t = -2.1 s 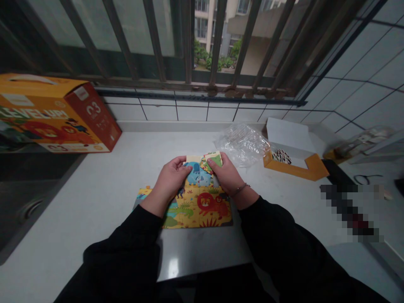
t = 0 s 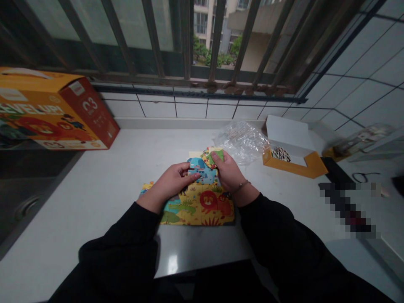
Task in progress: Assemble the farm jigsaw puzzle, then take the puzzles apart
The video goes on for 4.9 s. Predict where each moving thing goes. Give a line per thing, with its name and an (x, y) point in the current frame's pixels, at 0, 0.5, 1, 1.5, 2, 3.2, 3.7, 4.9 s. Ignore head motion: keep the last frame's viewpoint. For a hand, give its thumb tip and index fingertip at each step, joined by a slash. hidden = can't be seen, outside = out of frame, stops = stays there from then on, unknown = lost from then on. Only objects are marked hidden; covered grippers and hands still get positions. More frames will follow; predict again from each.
stack of puzzle pieces: (214, 157) (217, 155) (208, 161) (203, 164) (197, 168) (211, 158) (207, 163) (203, 165)
left hand: (202, 175)/(201, 175) (196, 173)/(195, 169) (195, 169)/(193, 161) (188, 166)/(191, 159) (189, 170)/(193, 157) (193, 173)/(188, 168) (191, 169)/(192, 164) (188, 176)/(183, 168)
right hand: (211, 152)/(209, 151) (217, 148)/(213, 148) (203, 158)/(203, 158) (198, 164)/(200, 161) (194, 177)/(193, 160) (205, 161)/(208, 153) (202, 166)/(204, 158) (198, 170)/(200, 160)

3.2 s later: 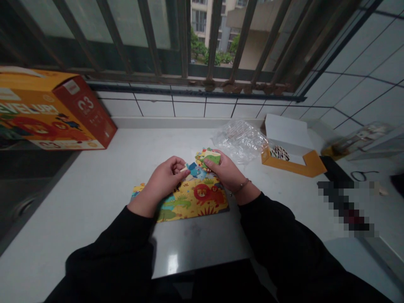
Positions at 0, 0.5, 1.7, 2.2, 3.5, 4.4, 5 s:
assembled animal jigsaw puzzle: (183, 200) (183, 202) (183, 202) (183, 202) (183, 203) (175, 189) (179, 174)
stack of puzzle pieces: (210, 157) (205, 163) (201, 165) (198, 168) (210, 156) (200, 169) (204, 162)
left hand: (191, 172)/(186, 168) (189, 168)/(190, 164) (187, 176)/(182, 167) (183, 172)/(186, 163) (191, 201)/(189, 182) (134, 164)/(129, 177) (148, 165)/(141, 171)
right hand: (203, 160)/(206, 153) (200, 165)/(202, 157) (196, 170)/(198, 159) (194, 175)/(196, 161) (204, 161)/(209, 150) (193, 177)/(197, 165) (196, 169)/(201, 158)

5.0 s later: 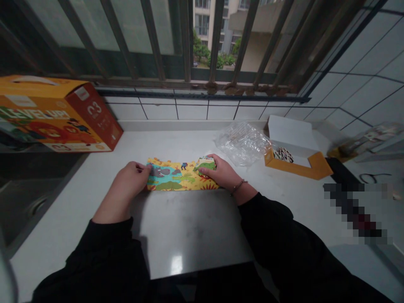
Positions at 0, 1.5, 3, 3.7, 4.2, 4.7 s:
left hand: (152, 167)/(146, 172) (164, 167)/(162, 166) (157, 159)/(155, 163) (154, 156)/(151, 161) (154, 155)/(151, 158) (155, 155)/(154, 160)

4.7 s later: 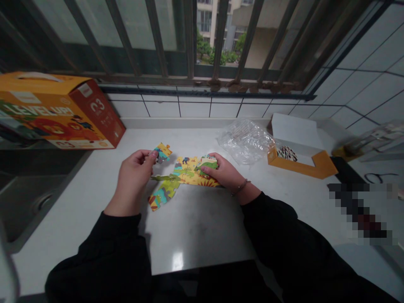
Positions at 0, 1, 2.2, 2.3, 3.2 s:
teal and green puzzle section: (160, 197) (160, 197) (160, 197) (160, 197) (170, 175)
left hand: (158, 152)/(156, 157) (172, 183)/(166, 168) (177, 171)/(174, 167) (176, 182)/(171, 172) (178, 176)/(177, 174)
right hand: (200, 168)/(205, 160) (198, 170)/(202, 158) (198, 171)/(204, 159) (198, 172)/(204, 162) (198, 166)/(196, 165)

